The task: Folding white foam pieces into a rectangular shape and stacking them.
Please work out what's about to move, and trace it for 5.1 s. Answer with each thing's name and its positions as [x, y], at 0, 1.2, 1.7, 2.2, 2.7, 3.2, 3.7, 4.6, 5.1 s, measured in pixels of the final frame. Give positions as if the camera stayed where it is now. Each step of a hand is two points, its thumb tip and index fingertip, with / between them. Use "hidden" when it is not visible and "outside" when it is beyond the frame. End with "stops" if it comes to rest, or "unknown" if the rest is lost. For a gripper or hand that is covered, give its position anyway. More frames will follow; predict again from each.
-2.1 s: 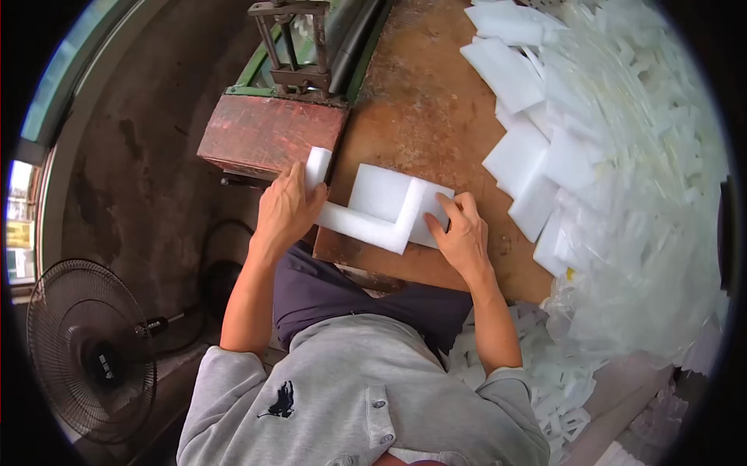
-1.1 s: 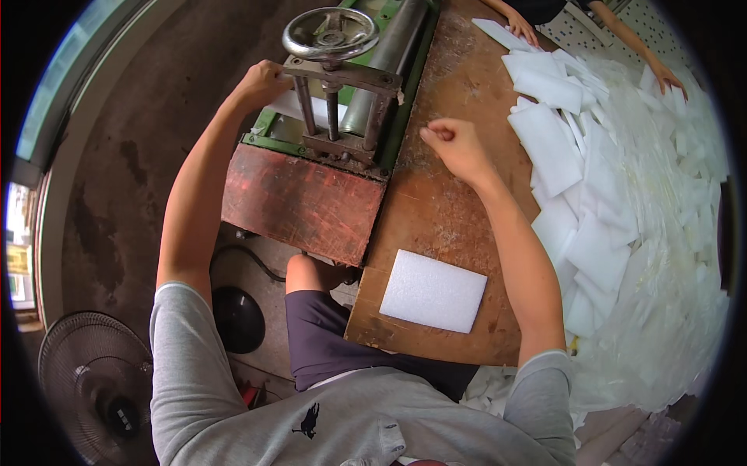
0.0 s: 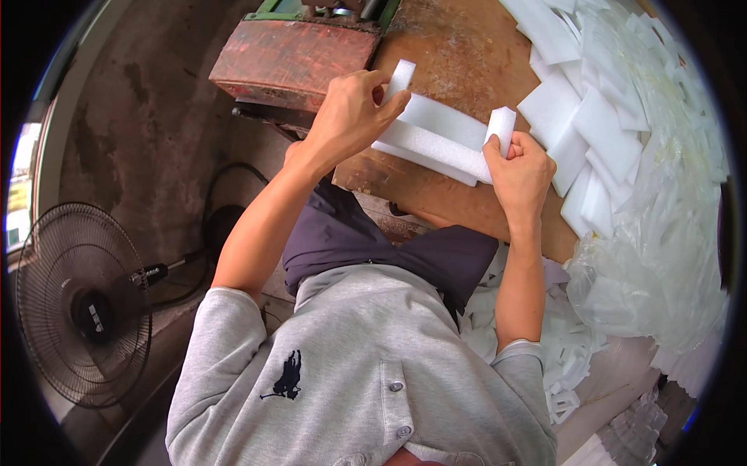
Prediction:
U-shaped white foam piece: [437, 147] [431, 150] [431, 148] [419, 153] [438, 165] [452, 194] [652, 417] hidden hidden
flat white foam sheet: [444, 121] [444, 121] [444, 120] [440, 123] [456, 122] [464, 150] [661, 408] hidden hidden
flat white foam sheet: [544, 27] [544, 27] [544, 27] [544, 27] [544, 27] [544, 27] [544, 27] [427, 128] [422, 141]
left hand: [400, 95]/[384, 83] [398, 102]/[381, 96] [399, 101]/[385, 93] [465, 229]/[483, 173] [422, 172]/[412, 104] [400, 153]/[365, 99] [548, 129]/[529, 47] [394, 128]/[363, 90] [420, 167]/[398, 118]
right hand: [493, 138]/[503, 152] [483, 140]/[495, 154] [480, 139]/[492, 156] [488, 145]/[517, 131] [474, 157]/[504, 134] [499, 196]/[526, 186] [622, 388]/[642, 364] [702, 181]/[711, 196] unknown

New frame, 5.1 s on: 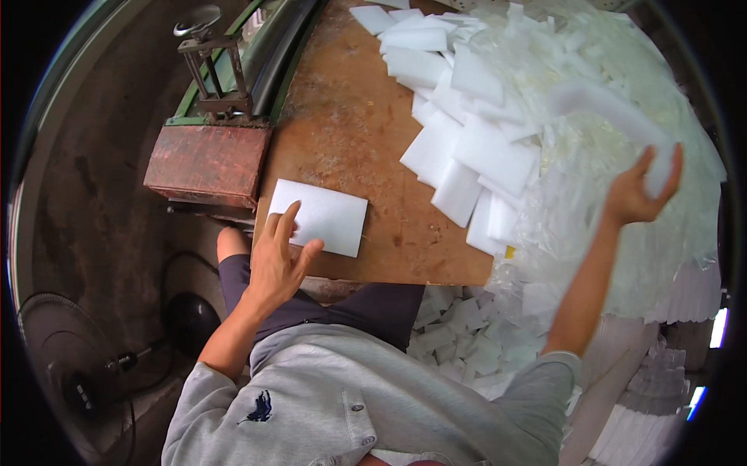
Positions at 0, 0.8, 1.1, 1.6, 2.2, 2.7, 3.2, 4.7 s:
flat white foam sheet: [319, 217] [322, 211] [326, 208] [334, 208] [334, 208] [334, 208] [336, 211] [357, 225]
U-shaped white foam piece: [616, 112] [177, 123] [179, 66] [244, 63] [356, 110] [340, 174] [344, 176] [367, 192]
left hand: [319, 240]/[295, 202] [144, 152]/[140, 147] [156, 84]/[150, 92] [219, 66]/[221, 60] [233, 111]/[236, 108] [296, 182]/[286, 170] [300, 182]/[291, 170] [326, 191]/[337, 159]
right hand: [649, 141]/[670, 145] [336, 242]/[327, 205] [338, 217]/[332, 190] [304, 70]/[310, 77] [392, 136]/[404, 144] [377, 201]/[391, 208] [378, 200]/[393, 207] [384, 212]/[395, 218]

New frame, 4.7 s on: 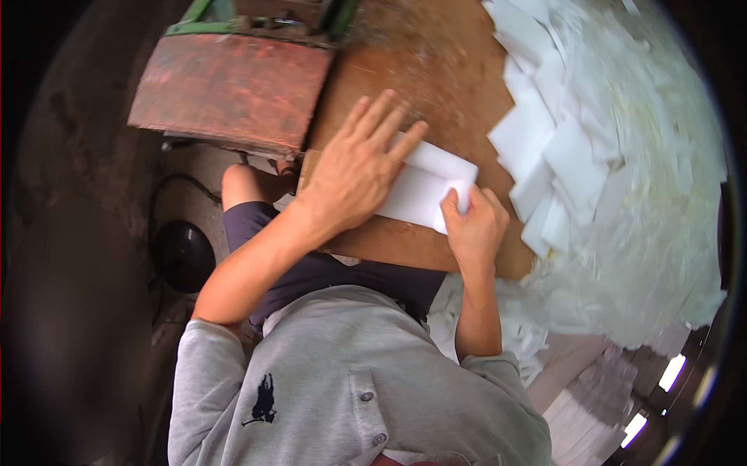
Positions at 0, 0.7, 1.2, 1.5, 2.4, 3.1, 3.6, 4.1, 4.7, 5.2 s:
flat white foam sheet: [416, 198] [640, 360] [599, 380] hidden hidden hidden hidden hidden hidden hidden
U-shaped white foam piece: [432, 160] [636, 367] [597, 382] hidden hidden hidden hidden hidden hidden hidden
flat white foam sheet: hidden hidden [560, 74] [418, 133] [386, 164] [388, 168] stops
U-shaped white foam piece: hidden hidden hidden hidden [686, 162] [246, 39] outside outside [411, 108] [403, 119]
left hand: [397, 159]/[421, 121] [498, 133]/[496, 86] [535, 66]/[528, 44] [390, 97]/[402, 86] [379, 214]/[410, 146] [172, 104]/[167, 88] outside outside [352, 133]/[335, 109] [346, 141]/[329, 120]
right hand: [453, 193]/[464, 203] [612, 342]/[626, 305] [670, 212]/[671, 207] [670, 200]/[675, 209] [668, 204]/[699, 193] [456, 182]/[430, 122] [405, 53]/[400, 47] [418, 10]/[430, 21] [454, 173]/[463, 175] [443, 176]/[453, 179]

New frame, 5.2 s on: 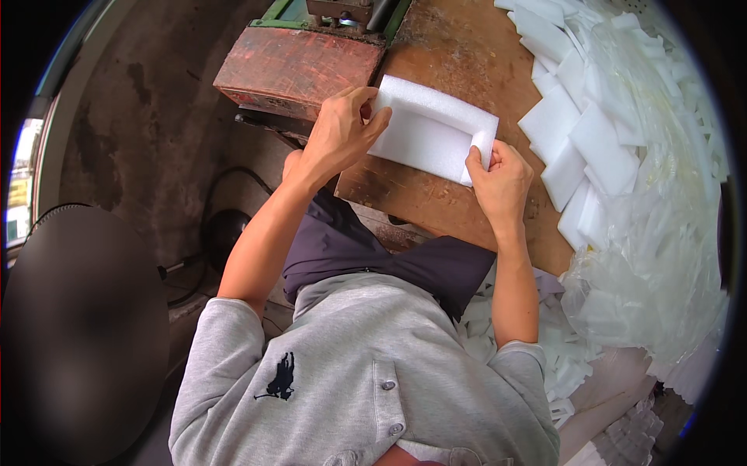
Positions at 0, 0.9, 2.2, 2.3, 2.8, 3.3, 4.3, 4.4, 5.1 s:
flat white foam sheet: [425, 142] [421, 137] [645, 414] hidden hidden hidden hidden hidden hidden
U-shaped white foam piece: [439, 106] [436, 108] [643, 415] hidden hidden hidden hidden hidden hidden
U-shaped white foam piece: hidden hidden hidden hidden hidden [674, 146] [639, 167] [639, 166] [492, 116]
U-shaped white foam piece: hidden hidden hidden hidden hidden hidden [655, 155] [658, 154] [682, 133]
large clear plastic bag of foam pieces: [665, 192] [665, 192] [665, 192] [665, 192] [670, 245] [669, 234] [682, 239] stops
left hand: [386, 110]/[374, 96] [469, 163]/[494, 124] [607, 165]/[638, 143] [642, 192]/[678, 183] [639, 219]/[645, 222] [602, 229]/[618, 231] [633, 177]/[663, 170] [634, 173]/[665, 165] [471, 124]/[498, 85]

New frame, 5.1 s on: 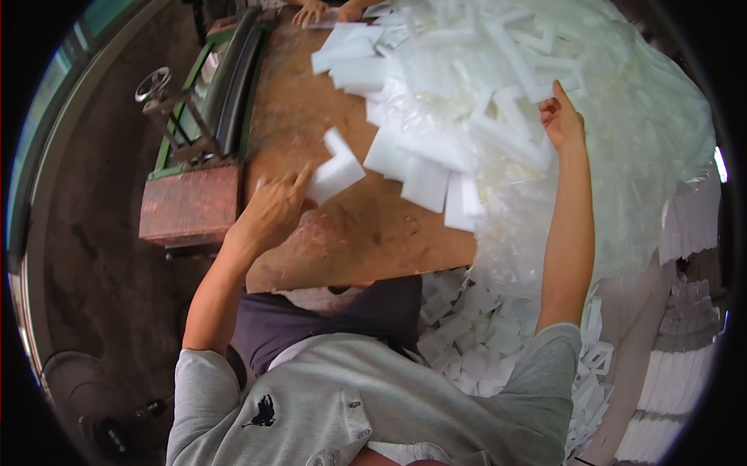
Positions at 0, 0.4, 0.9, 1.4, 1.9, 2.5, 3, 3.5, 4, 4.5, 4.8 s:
U-shaped white foam piece: [333, 175] [286, 204] [272, 223] [132, 191] [157, 129] [247, 112] [297, 175] [294, 191] [296, 191] [296, 191] [337, 195]
flat white foam sheet: [426, 184] [416, 180] [387, 222] [284, 240] [291, 220] [291, 220] [291, 220] [290, 226] [294, 225] [294, 224] [349, 227]
U-shaped white foam piece: [516, 58] [490, 61] stops
left hand: [309, 195]/[313, 154] [261, 174]/[251, 167] [248, 255]/[220, 239] [122, 232]/[116, 227] [142, 147]/[139, 144] [188, 126]/[191, 130] [237, 182]/[228, 172] [254, 194]/[247, 183] [257, 197]/[250, 187] [256, 197]/[249, 188] [358, 276]/[349, 240]
right hand: [554, 80]/[545, 90] [405, 199]/[412, 170] [424, 220]/[423, 212] [302, 263]/[291, 223] [298, 194]/[295, 170] [254, 121]/[270, 121] [331, 188]/[344, 187] [328, 206]/[344, 208] [328, 204]/[345, 206] [329, 204]/[345, 204] [368, 204]/[380, 201]

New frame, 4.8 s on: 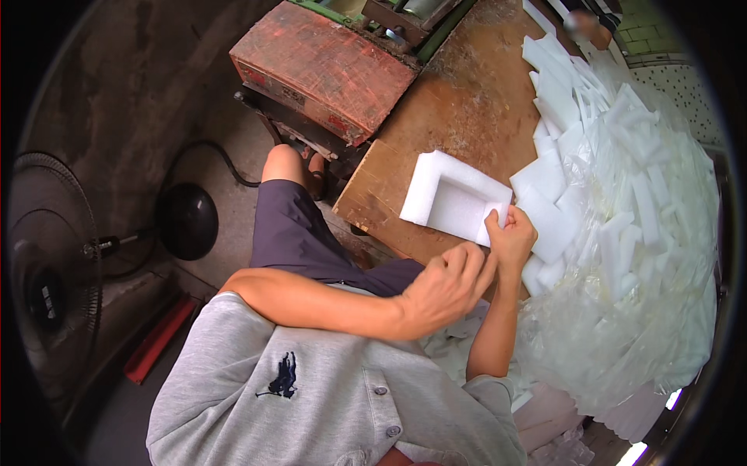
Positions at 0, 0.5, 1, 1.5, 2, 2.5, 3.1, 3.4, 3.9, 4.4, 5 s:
U-shaped white foam piece: [467, 176] [475, 179] [628, 433] [576, 417] hidden hidden hidden hidden hidden hidden hidden
flat white foam sheet: [458, 212] [465, 212] [632, 427] [577, 416] hidden hidden hidden hidden hidden hidden hidden
flat white foam sheet: [549, 224] [549, 224] [549, 224] [461, 188] [452, 176] [452, 176] [452, 176] [452, 176] [452, 176] [447, 185] [441, 184]
U-shaped white foam piece: [609, 254] [609, 254] [609, 254] [612, 255] [469, 200] outside outside [449, 37] [488, 139] [470, 154] [461, 152]
left hand: [466, 280]/[489, 247] [458, 213]/[491, 183] [501, 217]/[529, 171] [410, 194]/[472, 163] [419, 179]/[447, 140] outside outside outside [456, 125]/[446, 96] [432, 137]/[422, 119] [425, 136]/[418, 119]
right hand: [492, 210]/[501, 216] [489, 205]/[496, 210] [598, 394]/[620, 369] [606, 269]/[628, 261] [506, 218]/[476, 205] [461, 175]/[453, 163] [448, 51]/[443, 63] [461, 54]/[470, 65] [502, 184]/[506, 198] [490, 190]/[494, 204] [481, 187]/[487, 194]

